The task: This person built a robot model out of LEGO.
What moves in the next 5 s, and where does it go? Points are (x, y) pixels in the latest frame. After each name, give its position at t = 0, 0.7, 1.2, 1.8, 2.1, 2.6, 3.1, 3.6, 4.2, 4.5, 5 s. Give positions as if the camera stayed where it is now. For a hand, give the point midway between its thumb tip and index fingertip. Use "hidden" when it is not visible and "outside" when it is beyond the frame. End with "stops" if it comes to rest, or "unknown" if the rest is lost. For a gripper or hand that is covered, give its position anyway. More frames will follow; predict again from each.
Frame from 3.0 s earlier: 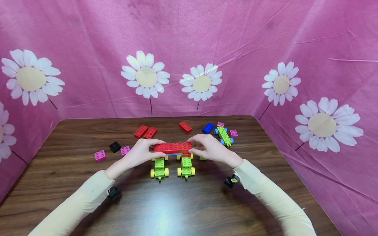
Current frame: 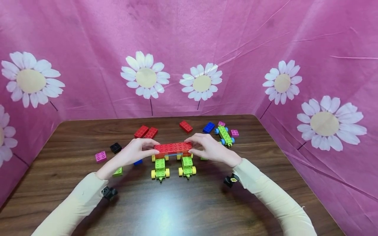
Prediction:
left hand: (161, 150) (162, 150) (162, 150) (162, 150) (162, 150) (163, 150) (162, 150) (132, 133) (118, 148) (118, 149) (120, 143)

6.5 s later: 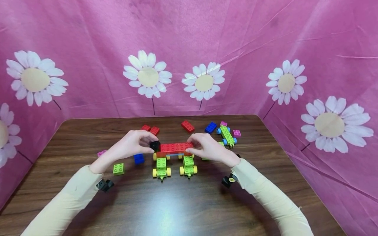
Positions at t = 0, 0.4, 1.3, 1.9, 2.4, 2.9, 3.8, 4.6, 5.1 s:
right hand: (190, 149) (190, 149) (190, 149) (190, 149) (190, 149) (190, 149) (206, 141) (240, 153) (242, 161)

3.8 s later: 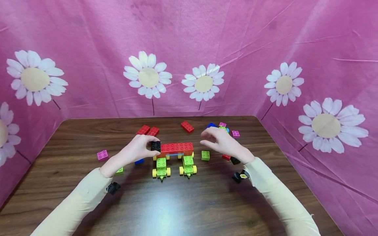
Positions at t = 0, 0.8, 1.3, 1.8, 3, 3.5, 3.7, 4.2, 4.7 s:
black square brick: (235, 160) (235, 160) (236, 159) (235, 148) (197, 140) (193, 142) stops
right hand: (205, 141) (239, 153) (241, 161) (241, 151) (201, 143) (196, 145) stops

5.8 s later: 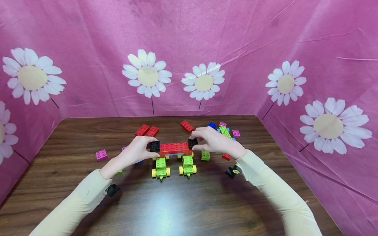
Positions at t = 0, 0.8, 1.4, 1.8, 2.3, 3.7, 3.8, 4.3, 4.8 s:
right hand: (195, 146) (194, 147) (194, 147) (194, 147) (194, 146) (195, 147) (196, 146) (206, 151) (208, 157)

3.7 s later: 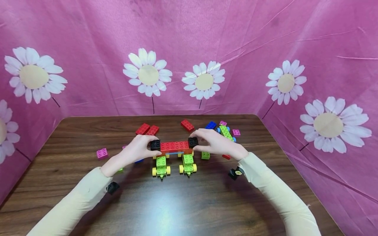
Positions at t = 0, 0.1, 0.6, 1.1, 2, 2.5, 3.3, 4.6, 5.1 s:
lime green square brick: (206, 155) (206, 155) (206, 155) (206, 154) (206, 139) (199, 130) (182, 134) (170, 143) (169, 143)
right hand: (195, 145) (196, 145) (206, 150) (209, 156) (210, 140) (202, 131) (185, 134) (172, 145) (172, 146)

